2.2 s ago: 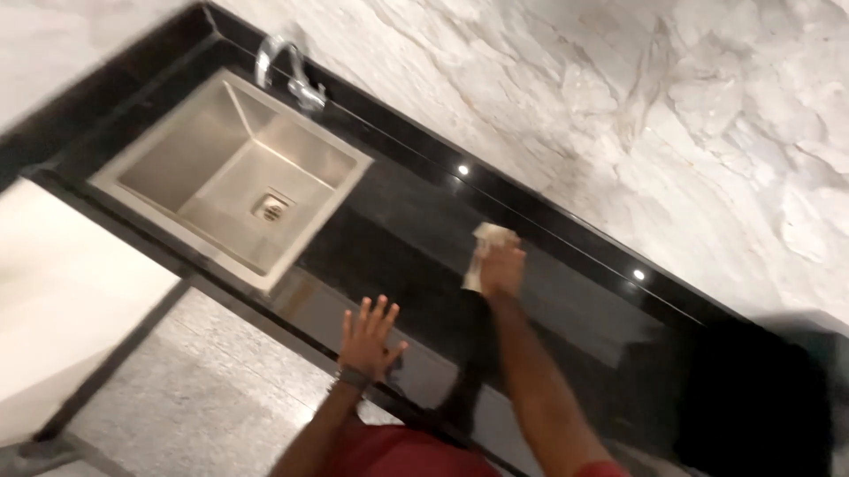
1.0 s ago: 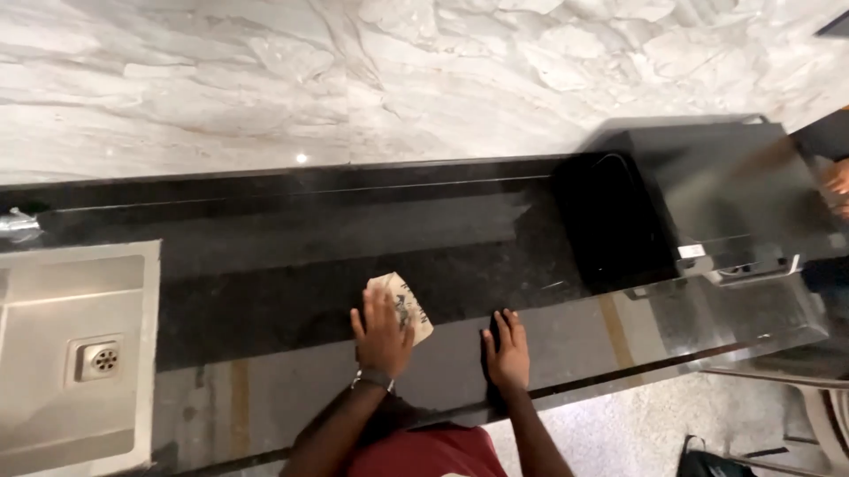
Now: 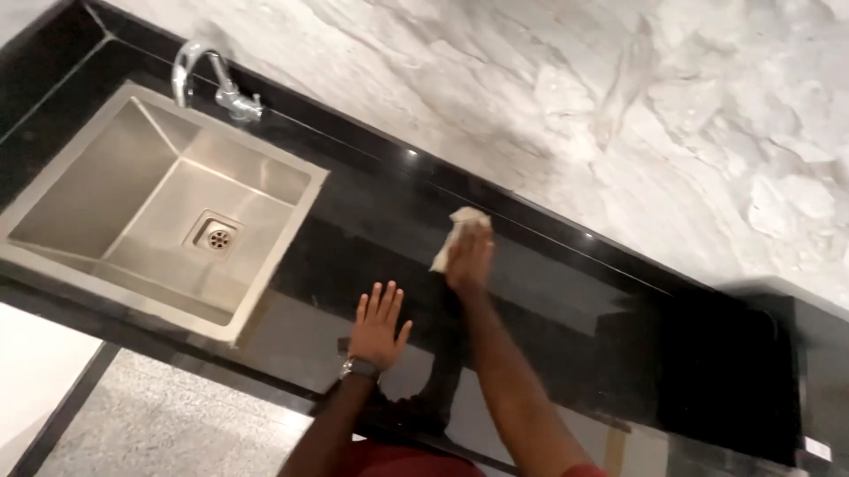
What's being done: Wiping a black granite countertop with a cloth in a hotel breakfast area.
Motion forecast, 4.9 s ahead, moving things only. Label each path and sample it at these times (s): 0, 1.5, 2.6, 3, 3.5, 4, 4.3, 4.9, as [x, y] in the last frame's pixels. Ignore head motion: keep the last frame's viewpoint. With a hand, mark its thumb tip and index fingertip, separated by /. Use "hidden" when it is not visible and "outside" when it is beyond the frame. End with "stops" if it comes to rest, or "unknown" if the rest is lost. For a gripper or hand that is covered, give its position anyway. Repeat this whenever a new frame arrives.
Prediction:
cream printed cloth: [460, 238] [416, 257] [400, 382] [485, 344] [313, 340] [361, 361] [289, 321] [358, 301]
left hand: [407, 322]/[397, 288] [438, 286]/[435, 245] [364, 385]/[352, 353] [363, 393]/[357, 359] [319, 419]/[310, 365] [316, 414]/[320, 368] [286, 379]/[281, 340] [361, 344]/[356, 295]
right hand: [490, 255]/[481, 231] [448, 333]/[461, 313] [402, 405]/[403, 373] [461, 347]/[490, 329] [307, 366]/[304, 341] [345, 373]/[363, 351] [274, 356]/[286, 320] [348, 334]/[350, 320]

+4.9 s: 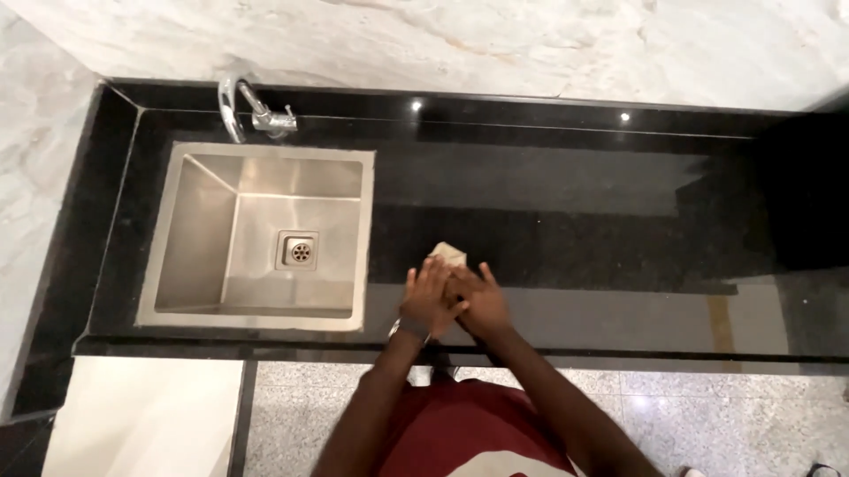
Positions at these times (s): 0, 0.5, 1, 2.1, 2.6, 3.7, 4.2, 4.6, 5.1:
cream printed cloth: [447, 265] [566, 233] [421, 235] [412, 217] [519, 194] [415, 214] [428, 285] [421, 277] [429, 308]
left hand: [467, 302]/[442, 261] [449, 276]/[430, 239] [452, 284]/[420, 236] [422, 233]/[406, 200] [449, 275]/[414, 237] [422, 258]/[418, 229] [442, 293]/[437, 255] [431, 285]/[416, 250] [419, 327]/[397, 291]
right hand: [451, 298]/[447, 285] [563, 237]/[579, 217] [429, 244]/[424, 220] [496, 253]/[493, 235] [509, 208]/[522, 186] [433, 244]/[430, 217] [495, 293]/[484, 279] [460, 299]/[455, 283] [424, 314]/[423, 285]

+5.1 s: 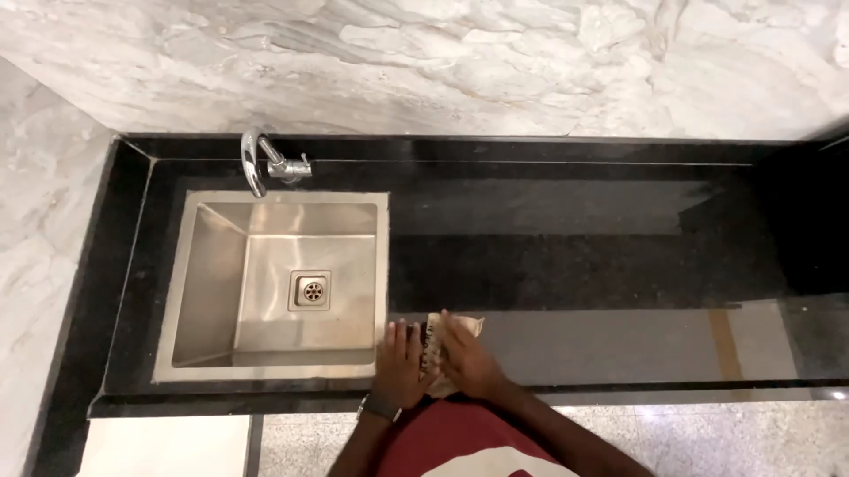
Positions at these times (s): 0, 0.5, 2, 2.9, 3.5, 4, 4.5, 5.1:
cream printed cloth: [450, 347] [478, 265] [402, 378] [389, 334] [272, 333] [340, 347] [192, 355] [143, 305]
left hand: [438, 365]/[415, 327] [440, 372]/[411, 329] [402, 369]/[390, 360] [324, 384]/[314, 350] [283, 362]/[270, 333] [346, 370]/[346, 355] [220, 374]/[210, 360] [191, 384]/[147, 365]
right hand: [445, 353]/[443, 323] [461, 279]/[472, 245] [479, 321]/[478, 305] [386, 345]/[387, 324] [295, 359]/[277, 333] [345, 366]/[346, 353] [215, 377]/[196, 360] [142, 329]/[119, 304]

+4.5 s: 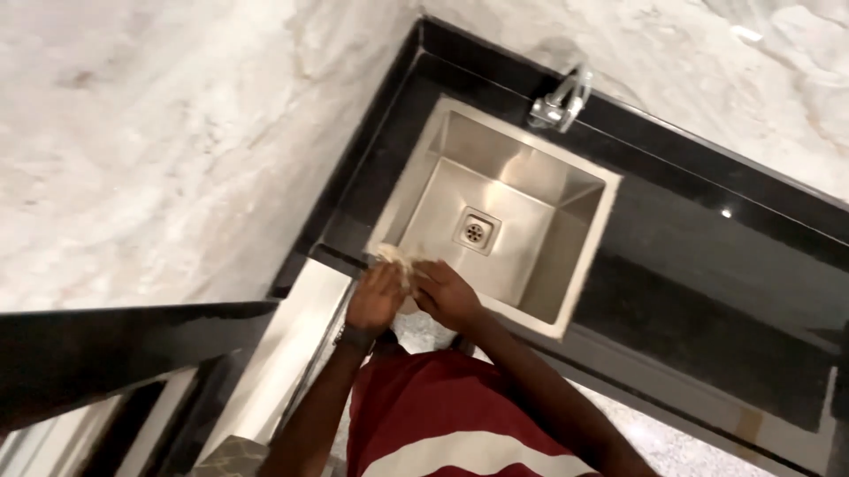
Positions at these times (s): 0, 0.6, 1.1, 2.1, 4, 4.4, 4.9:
cream printed cloth: [399, 266] [374, 196] [357, 213] [396, 112] [496, 118] [554, 228] [611, 309]
left hand: [410, 295]/[405, 277] [373, 288]/[345, 250] [383, 292]/[358, 249] [420, 159]/[398, 128] [498, 136]/[503, 116] [536, 228]/[549, 217] [595, 300]/[587, 300]
right hand: [417, 298]/[410, 275] [363, 217]/[354, 184] [356, 252]/[347, 217] [400, 131]/[395, 108] [544, 313]/[554, 301] [552, 260]/[549, 254] [633, 315]/[648, 308]

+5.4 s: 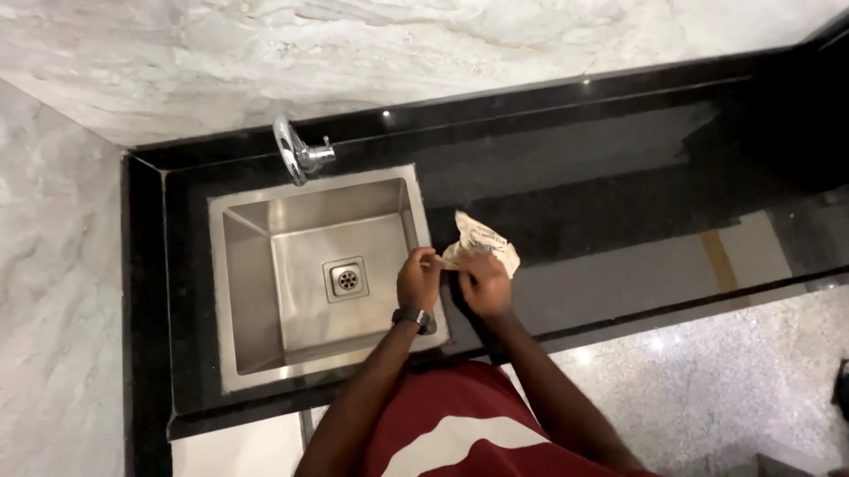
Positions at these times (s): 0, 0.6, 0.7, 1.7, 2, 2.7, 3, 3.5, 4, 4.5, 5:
cream printed cloth: [482, 246] [488, 236] [486, 234] [345, 184] [308, 167] [276, 139] [291, 163] [280, 175] [283, 179] [324, 218] [282, 164]
left hand: [439, 259]/[434, 253] [464, 264]/[470, 249] [463, 259]/[468, 242] [306, 214]/[307, 210] [256, 205]/[251, 195] [288, 191]/[253, 164] [292, 196]/[260, 167] [273, 202]/[272, 191] [285, 216]/[283, 208] [326, 237]/[316, 227] [290, 224]/[274, 207]
right hand: [464, 271]/[459, 256] [480, 261]/[483, 233] [475, 258]/[479, 229] [362, 174]/[357, 175] [306, 185]/[303, 164] [254, 138]/[259, 162] [283, 150]/[293, 174] [273, 183]/[268, 181] [272, 196]/[286, 174] [320, 219]/[313, 217] [289, 167]/[286, 146]

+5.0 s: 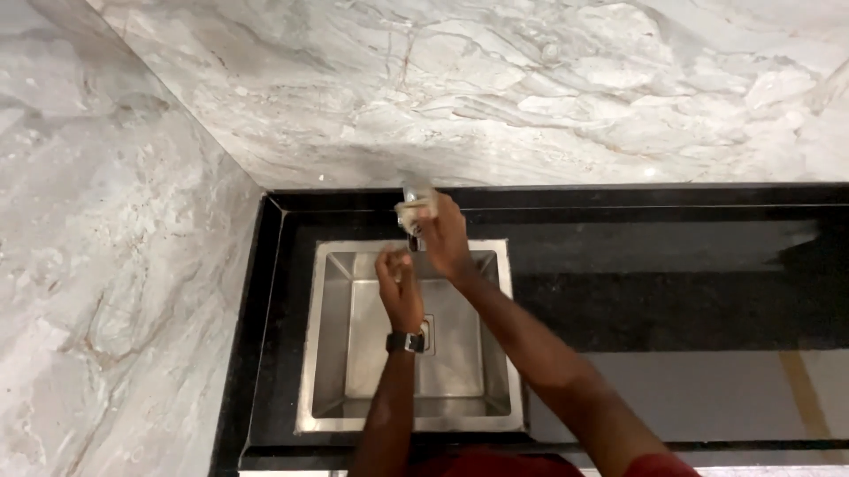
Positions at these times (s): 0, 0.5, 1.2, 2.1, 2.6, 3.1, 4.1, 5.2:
cream printed cloth: [417, 209] [429, 211] [412, 215] [420, 224] [503, 229] [476, 237] [546, 351] [433, 418]
left hand: [406, 259]/[392, 243] [417, 181]/[415, 165] [410, 232]/[412, 226] [437, 238]/[429, 233] [497, 237]/[489, 244] [459, 266]/[444, 256] [547, 408]/[534, 363] [421, 437]/[420, 424]
right hand: [423, 213]/[421, 196] [415, 173]/[409, 178] [422, 199]/[432, 192] [434, 247]/[432, 219] [505, 239]/[515, 221] [465, 253]/[477, 227] [539, 385]/[537, 351] [412, 462]/[421, 430]

